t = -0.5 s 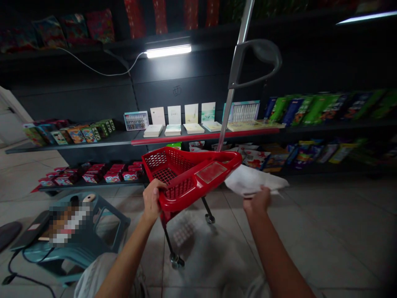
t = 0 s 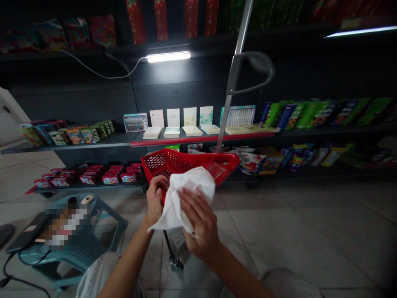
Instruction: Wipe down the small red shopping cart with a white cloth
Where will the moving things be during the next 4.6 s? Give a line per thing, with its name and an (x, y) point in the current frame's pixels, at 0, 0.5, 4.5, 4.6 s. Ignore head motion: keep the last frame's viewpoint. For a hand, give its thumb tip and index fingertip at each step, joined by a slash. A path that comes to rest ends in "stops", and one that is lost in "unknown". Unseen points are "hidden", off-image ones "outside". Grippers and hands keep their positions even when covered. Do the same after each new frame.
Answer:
small red shopping cart: (181, 175) (182, 175) (171, 186) (172, 180)
white cloth: (184, 197) (185, 201) (208, 180) (203, 180)
left hand: (160, 189)/(166, 183) (164, 187)/(172, 190) (167, 218)/(171, 207) (181, 198)/(181, 185)
right hand: (185, 220)/(176, 197) (192, 215)/(179, 197) (213, 194)/(205, 181) (206, 198)/(196, 183)

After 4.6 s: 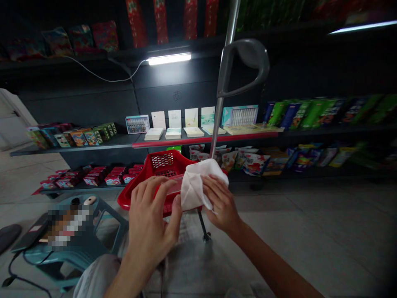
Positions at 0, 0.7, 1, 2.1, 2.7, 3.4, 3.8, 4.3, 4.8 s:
small red shopping cart: (170, 182) (172, 186) (170, 185) (162, 186) (166, 188) (164, 188) (164, 187) (166, 186) (166, 182)
white cloth: (201, 182) (253, 165) (236, 150) (188, 183) (177, 184) (167, 186) (155, 190) (206, 176) (167, 185)
left hand: (177, 200)/(177, 187) (163, 193)/(166, 189) (150, 194)/(155, 189) (137, 208)/(147, 202) (151, 204)/(155, 198) (141, 197)/(135, 191) (138, 199)/(133, 189) (132, 193)/(126, 183) (132, 190)/(127, 180)
right hand: (204, 200)/(194, 185) (261, 165)/(257, 163) (234, 156)/(230, 149) (191, 198)/(182, 194) (179, 194)/(173, 185) (167, 199)/(160, 186) (158, 201)/(149, 188) (205, 182)/(206, 179) (166, 193)/(161, 181)

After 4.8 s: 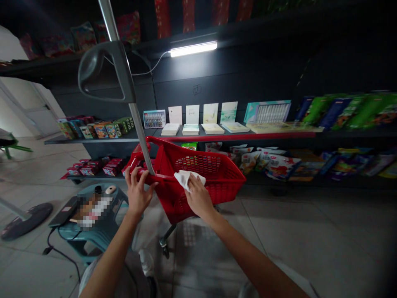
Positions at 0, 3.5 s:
left hand: (155, 182)/(150, 171) (165, 180)/(164, 173)

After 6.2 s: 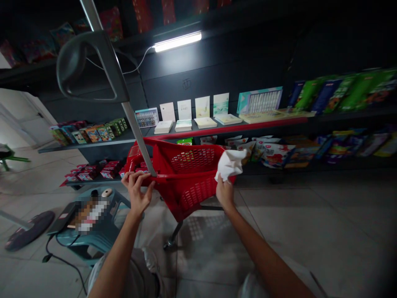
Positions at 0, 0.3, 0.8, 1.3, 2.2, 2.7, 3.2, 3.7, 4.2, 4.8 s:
white cloth: hidden (203, 178) (227, 178) (224, 180) (233, 179) (237, 182) (241, 186) (245, 190) (244, 187) (244, 183)
left hand: (153, 181)/(150, 175) (145, 181)/(143, 178) (142, 180)/(141, 175) (142, 171)/(135, 160) (175, 181)/(172, 171) (175, 182)/(176, 171) (176, 184)/(176, 172) (179, 184)/(179, 172) (183, 182)/(181, 171) (172, 180)/(173, 178)

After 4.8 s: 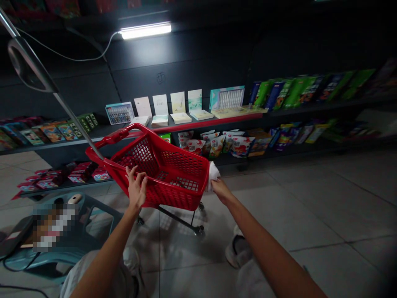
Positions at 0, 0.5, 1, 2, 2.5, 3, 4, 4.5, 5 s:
small red shopping cart: (156, 169) (154, 170) (156, 176) (162, 188) (168, 192) hidden (171, 197) (171, 198) (172, 193)
white cloth: (213, 174) (214, 168) (206, 188) (204, 172) (205, 168) (204, 164) (159, 160) (166, 157) (170, 165)
left hand: (146, 178)/(147, 176) (140, 176)/(139, 179) (134, 179)/(135, 182) (130, 183)/(131, 187) (138, 181)/(139, 165) unknown
right hand: (206, 178)/(203, 175) (210, 174)/(209, 168) (204, 193)/(199, 189) (203, 180)/(199, 173) (204, 177)/(201, 170) (202, 168)/(199, 168) (161, 157)/(159, 160) (168, 169)/(163, 159) (173, 159)/(173, 157)

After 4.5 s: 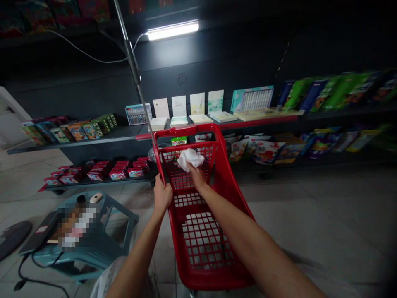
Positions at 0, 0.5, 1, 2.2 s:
white cloth: (190, 159) (194, 168) (203, 142) hidden
left hand: (168, 183)/(164, 171) (168, 183)/(164, 171) (169, 183)/(164, 171) (166, 175)/(164, 171)
right hand: (192, 173)/(186, 161) (198, 162)/(197, 160) (206, 153)/(202, 138) unknown

